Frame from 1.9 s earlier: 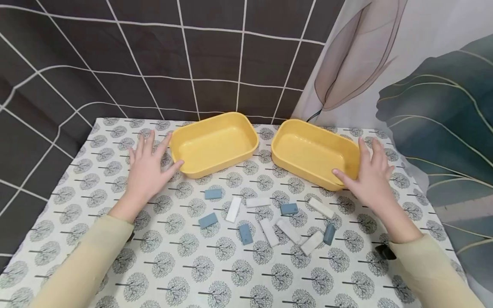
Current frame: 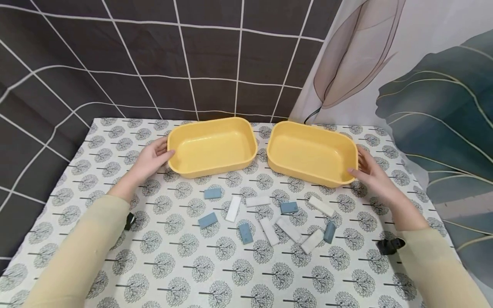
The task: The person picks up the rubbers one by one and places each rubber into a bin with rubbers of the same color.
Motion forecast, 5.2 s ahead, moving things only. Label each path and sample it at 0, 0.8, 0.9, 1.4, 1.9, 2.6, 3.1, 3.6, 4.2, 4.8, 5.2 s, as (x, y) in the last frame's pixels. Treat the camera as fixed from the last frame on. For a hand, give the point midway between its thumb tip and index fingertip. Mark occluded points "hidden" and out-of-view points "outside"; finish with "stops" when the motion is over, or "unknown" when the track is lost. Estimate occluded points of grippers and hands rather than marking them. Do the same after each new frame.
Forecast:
blue rubber: (330, 232) (330, 232) (330, 232) (330, 232) (330, 232) (330, 232) (330, 232) (330, 232) (330, 232) (332, 228) (323, 209)
right hand: (358, 156) (349, 158) (349, 158) (349, 157) (358, 159) (364, 182) (348, 210) (336, 228) (337, 229) (340, 225) (333, 206)

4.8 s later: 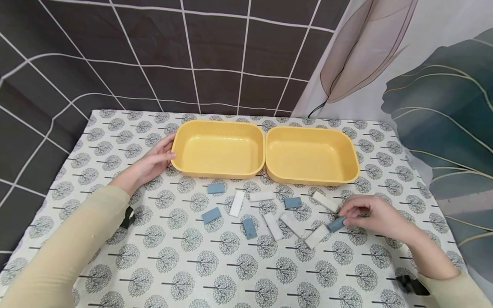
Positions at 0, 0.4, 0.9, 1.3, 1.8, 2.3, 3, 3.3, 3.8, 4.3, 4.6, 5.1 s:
blue rubber: (337, 224) (328, 205) (300, 181) (281, 169) (259, 159) (238, 152) (213, 150) (205, 150) (196, 152) (193, 153) stops
right hand: (345, 222) (339, 203) (310, 179) (290, 166) (267, 152) (244, 144) (215, 142) (206, 142) (197, 143) (193, 144) stops

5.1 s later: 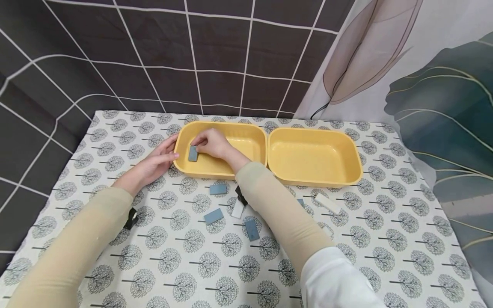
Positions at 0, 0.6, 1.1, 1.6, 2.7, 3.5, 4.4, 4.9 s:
right hand: (196, 147) (195, 147) (195, 144) (202, 145) (258, 171) (300, 193) (306, 203) (306, 202)

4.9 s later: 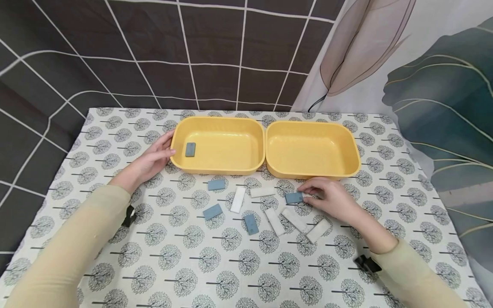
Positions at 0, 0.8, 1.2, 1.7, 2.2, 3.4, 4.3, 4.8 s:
blue rubber: (293, 198) (294, 198) (296, 199) (295, 203) (291, 196) (259, 173) (230, 153) (219, 150)
right hand: (304, 196) (303, 197) (304, 201) (304, 205) (299, 197) (265, 170) (235, 150) (222, 146)

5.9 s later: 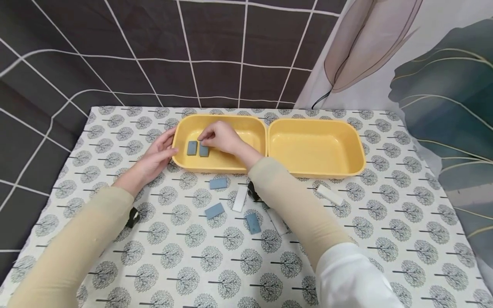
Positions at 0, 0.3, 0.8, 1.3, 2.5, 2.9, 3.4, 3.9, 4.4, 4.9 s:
right hand: (202, 141) (200, 140) (203, 141) (203, 142) (202, 135) (199, 132) (209, 144) (226, 164) (236, 188) (249, 206)

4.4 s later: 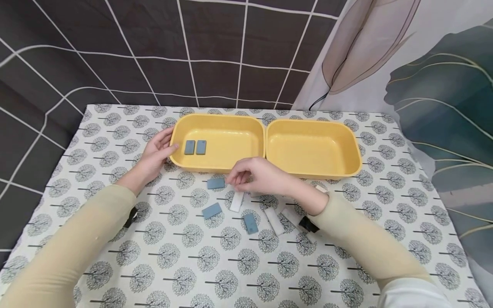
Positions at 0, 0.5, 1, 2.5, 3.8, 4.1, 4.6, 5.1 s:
blue rubber: (250, 223) (250, 223) (250, 223) (252, 224) (239, 182) (235, 172) (230, 156) (221, 152)
right hand: (234, 188) (247, 206) (251, 216) (252, 222) (240, 176) (236, 165) (233, 149) (223, 145)

